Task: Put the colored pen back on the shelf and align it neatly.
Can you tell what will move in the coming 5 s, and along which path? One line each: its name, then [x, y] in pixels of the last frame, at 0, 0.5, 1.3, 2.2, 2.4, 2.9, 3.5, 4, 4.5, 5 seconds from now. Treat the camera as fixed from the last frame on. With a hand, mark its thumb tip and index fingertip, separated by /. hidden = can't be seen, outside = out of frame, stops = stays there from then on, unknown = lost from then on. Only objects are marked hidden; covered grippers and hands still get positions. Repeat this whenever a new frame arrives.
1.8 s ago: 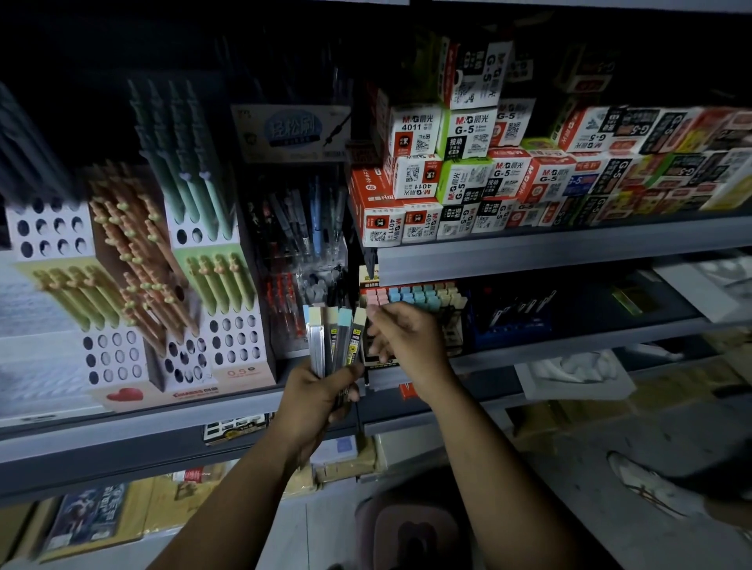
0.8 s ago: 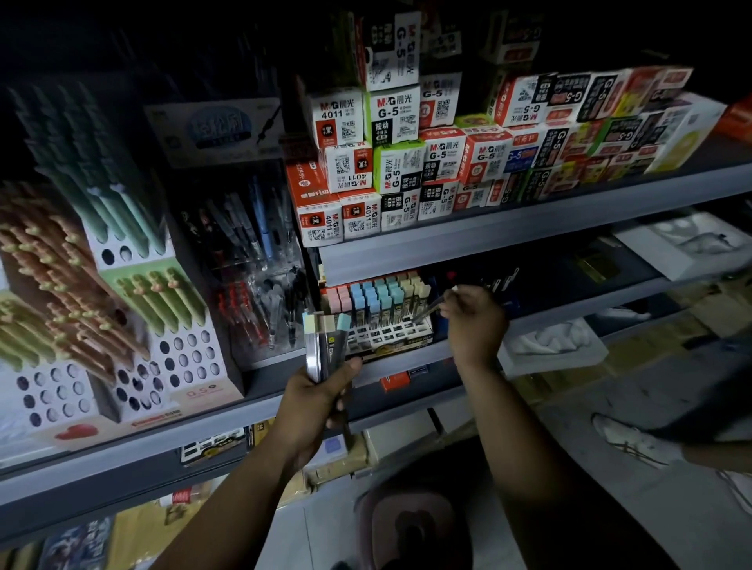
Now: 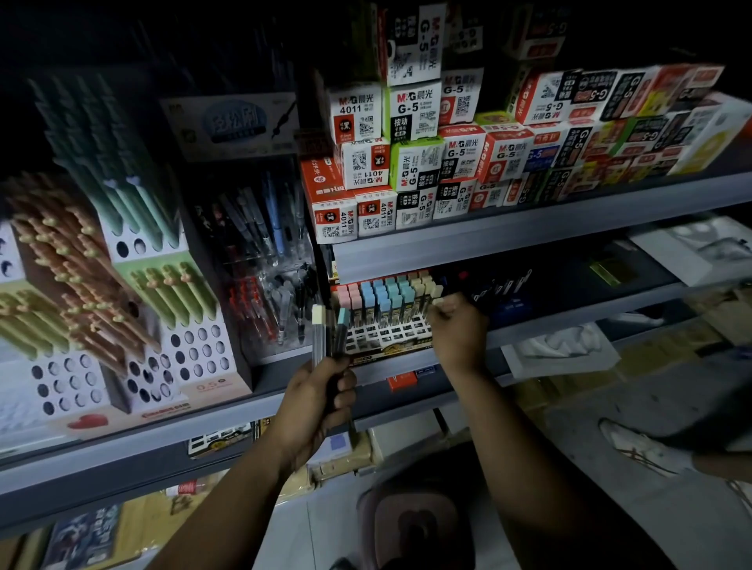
teal-capped lead refill tube: [341, 331] [343, 326] [354, 319] [414, 307] [407, 312] [411, 309] [415, 313] stops
yellow-capped lead refill tube: [333, 329] [329, 327] [316, 328] [318, 334] [314, 334] [310, 335] [317, 335] [351, 332] [378, 339] [445, 294]
pink-capped lead refill tube: hidden hidden hidden hidden hidden hidden hidden [340, 335] [366, 335] [349, 332]
pink-capped lead refill tube: hidden hidden hidden hidden hidden hidden hidden [328, 337] [353, 340] [336, 338]
yellow-capped lead refill tube: [318, 333] [303, 335] [296, 335] [299, 341] [295, 342] [292, 343] [295, 344] [310, 340] [339, 342] [322, 339]
left hand: [348, 362]/[340, 373] [347, 353]/[359, 365] [342, 348]/[348, 371] [332, 357]/[329, 383] [328, 357]/[321, 385] [327, 358]/[320, 381] [330, 359]/[330, 383] [361, 356]/[369, 363] [382, 363]/[387, 378] [363, 355]/[375, 381]
right hand: [432, 308]/[434, 311] [428, 322]/[435, 318] [354, 321]/[355, 319] [424, 299]/[422, 299] [418, 302]/[418, 306] [419, 299]/[422, 302] [410, 315]/[418, 321] [387, 316]/[388, 327] [375, 325]/[381, 332] [480, 275]/[479, 277]

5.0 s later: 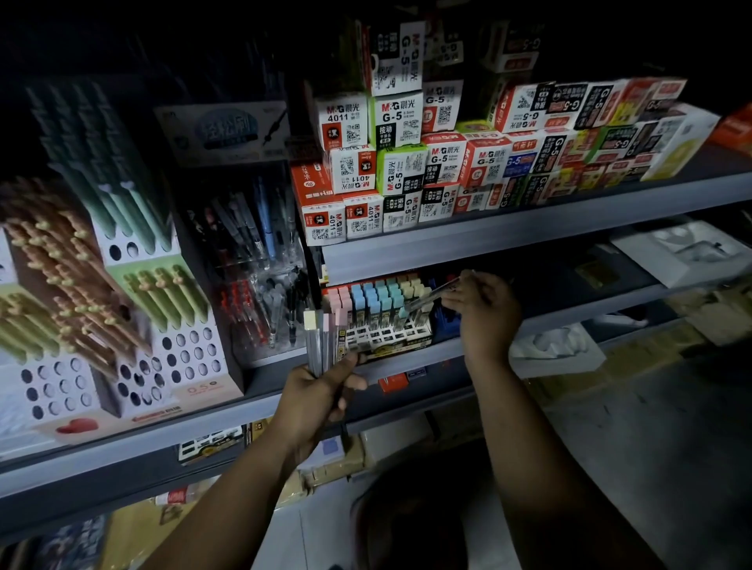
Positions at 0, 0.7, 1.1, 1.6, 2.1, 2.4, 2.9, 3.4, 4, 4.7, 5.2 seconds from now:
yellow-capped lead refill tube: [432, 295] [422, 296] [419, 298] [412, 294] [413, 299] [416, 303] [422, 306] [421, 306] [421, 305] hidden hidden
pink-capped lead refill tube: [340, 333] [348, 338] [349, 339] [339, 338] [339, 341] [342, 340] [348, 338] [342, 340] [340, 338] [358, 337] [362, 317]
pink-capped lead refill tube: [327, 338] [338, 342] [338, 344] [328, 342] [328, 346] [332, 343] [335, 342] [331, 344] [329, 341] [344, 339] [300, 351]
yellow-capped lead refill tube: [313, 340] [320, 346] [322, 347] [311, 346] [311, 348] [315, 347] [318, 345] [314, 347] [311, 344] [326, 341] [284, 353]
left hand: [353, 355]/[365, 381] [360, 364]/[367, 373] [361, 365]/[369, 377] [349, 365]/[359, 374] [350, 370]/[357, 374] [354, 367]/[360, 372] [357, 366]/[363, 368] [353, 367]/[358, 368] [352, 365]/[359, 368] [371, 359]/[371, 382] [328, 366]/[342, 377]
right hand: [466, 277]/[466, 279] [423, 289]/[423, 296] [418, 289]/[421, 296] [410, 293]/[420, 291] [417, 301]/[419, 305] [423, 308]/[419, 296] [433, 309]/[431, 299] [425, 312]/[424, 291] [423, 312]/[429, 283] [360, 324]/[363, 320] [383, 293]/[384, 291]

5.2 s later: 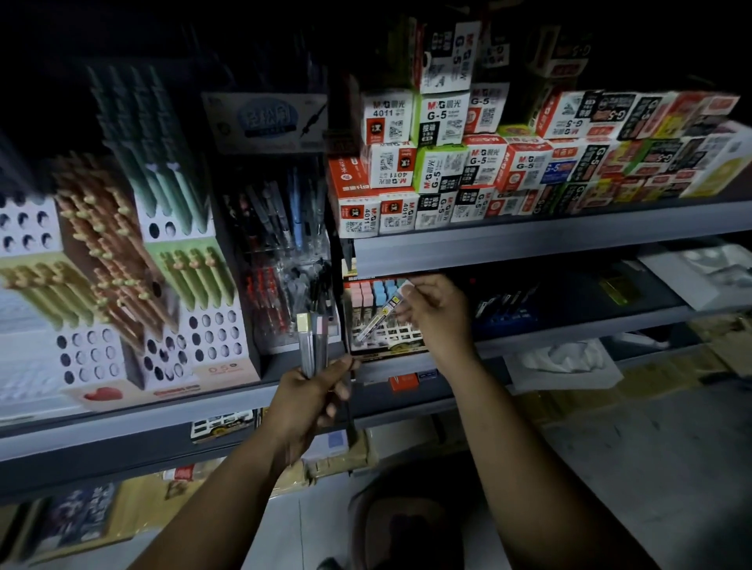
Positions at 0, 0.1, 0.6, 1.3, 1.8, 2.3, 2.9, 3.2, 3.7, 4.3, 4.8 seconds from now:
pink-capped lead refill tube: [383, 313] [381, 308] [370, 299] [360, 310] [361, 312] [363, 314] [356, 319] [355, 319] [356, 316] hidden hidden
pink-capped lead refill tube: [321, 341] [310, 344] [302, 346] [297, 346] [303, 346] [305, 343] [305, 352] [305, 351] [307, 346] [322, 336] [350, 330]
yellow-capped lead refill tube: [305, 342] [295, 345] [287, 348] [281, 343] [280, 349] [278, 351] [278, 360] [279, 359] [280, 353] [293, 342] [304, 336]
blue-capped lead refill tube: hidden hidden hidden hidden hidden [289, 343] [288, 351] [289, 350] [291, 345] [304, 335] [314, 329]
left hand: [347, 358]/[359, 370] [337, 361]/[349, 376] [327, 365]/[338, 380] [315, 366]/[299, 390] [316, 369]/[305, 383] [317, 366]/[325, 370] [312, 375]/[321, 376] [314, 374]/[323, 375] [315, 369]/[324, 370] [330, 357]/[333, 366] [342, 348]/[342, 369]
right hand: [406, 291]/[408, 289] [403, 289]/[402, 289] [378, 300]/[370, 300] [366, 310]/[360, 307] [367, 332]/[360, 297] [363, 323]/[363, 299] [363, 303]/[367, 317] [360, 305]/[367, 310] [358, 306]/[362, 312] [348, 312]/[346, 320] [353, 311]/[349, 308]

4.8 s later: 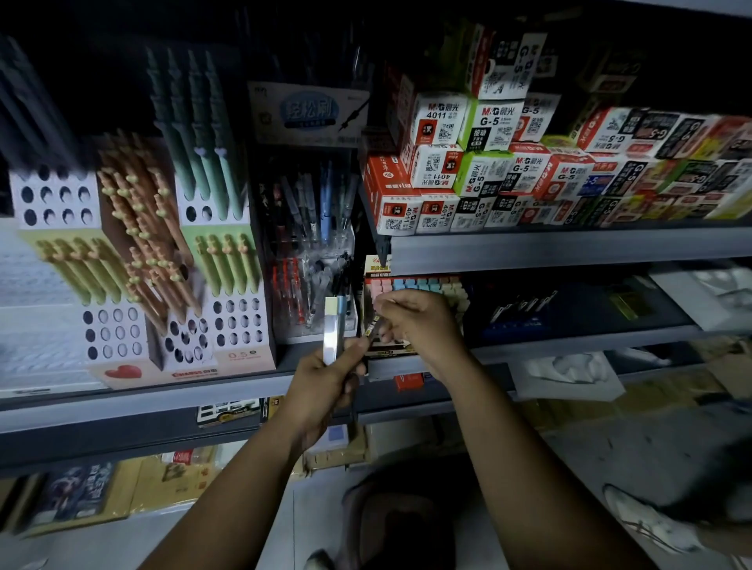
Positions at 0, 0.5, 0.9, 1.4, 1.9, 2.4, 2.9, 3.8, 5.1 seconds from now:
pink-capped lead refill tube: [375, 326] [372, 326] [396, 309] [392, 309] [389, 311] [384, 314] [387, 309] hidden hidden
yellow-capped lead refill tube: [330, 328] [319, 326] [316, 331] [320, 331] [324, 330] [320, 327] [323, 322] [387, 326] [462, 315]
blue-capped lead refill tube: [341, 322] [327, 321] [324, 323] [321, 325] [318, 327] [313, 326] [316, 321] [379, 327] [381, 335]
left hand: [366, 343]/[366, 363] [346, 336]/[354, 351] [338, 347]/[353, 352] [339, 351]/[356, 354] [342, 352]/[355, 355] [338, 349]/[350, 350] [340, 346]/[352, 346] [393, 344]/[390, 361] [371, 339]/[376, 360]
right hand: [378, 307]/[375, 303] [395, 293]/[392, 299] [412, 290]/[415, 294] [410, 288]/[407, 302] [405, 294]/[407, 307] [400, 302]/[400, 303] [400, 318]/[393, 303] [391, 317]/[389, 324] [482, 303]/[482, 304]

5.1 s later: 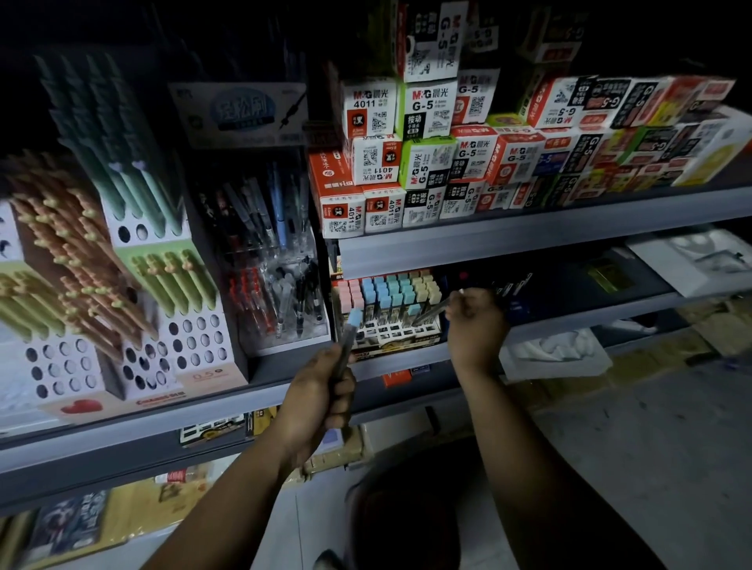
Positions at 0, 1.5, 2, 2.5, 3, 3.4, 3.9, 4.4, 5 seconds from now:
blue-capped lead refill tube: [347, 341] [342, 349] [345, 336] [365, 335] [368, 333] [376, 311] [372, 312] stops
left hand: [337, 346]/[344, 368] [329, 352]/[352, 365] [338, 349]/[361, 353] [364, 365]/[362, 352] [351, 359]/[356, 357] [333, 364]/[338, 358] [319, 371]/[325, 366] [303, 367]/[306, 359] [306, 371]/[304, 365]
right hand: [453, 294]/[454, 296] [429, 317]/[427, 310] [428, 326]/[429, 294] [382, 311]/[376, 318] [383, 304]/[385, 300] [405, 292]/[410, 292] [386, 293]/[393, 301] [379, 291]/[386, 302] [376, 299]/[384, 303]

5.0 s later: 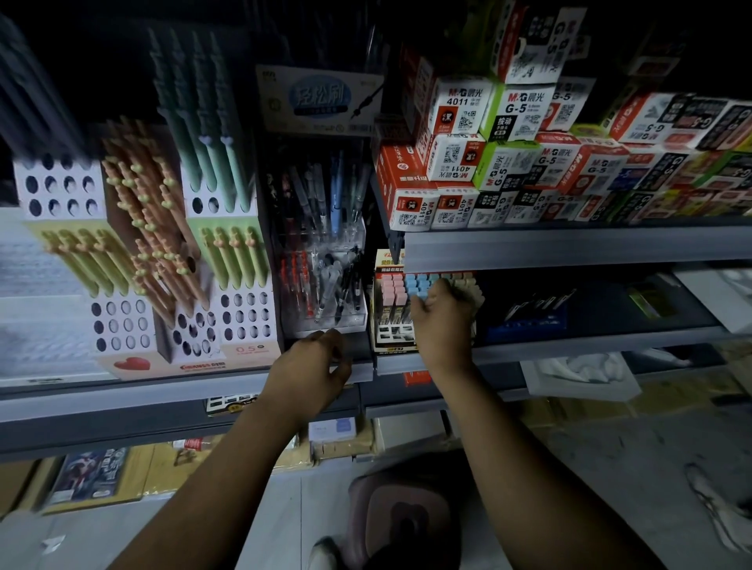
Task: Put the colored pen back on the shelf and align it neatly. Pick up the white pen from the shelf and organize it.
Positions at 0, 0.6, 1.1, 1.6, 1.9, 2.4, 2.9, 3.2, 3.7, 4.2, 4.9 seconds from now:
left hand: [347, 358]/[345, 352] [342, 358]/[348, 353] [294, 383]/[294, 381] outside unknown
right hand: [419, 296]/[427, 301] [413, 316]/[416, 293] [351, 365]/[346, 351] outside unknown

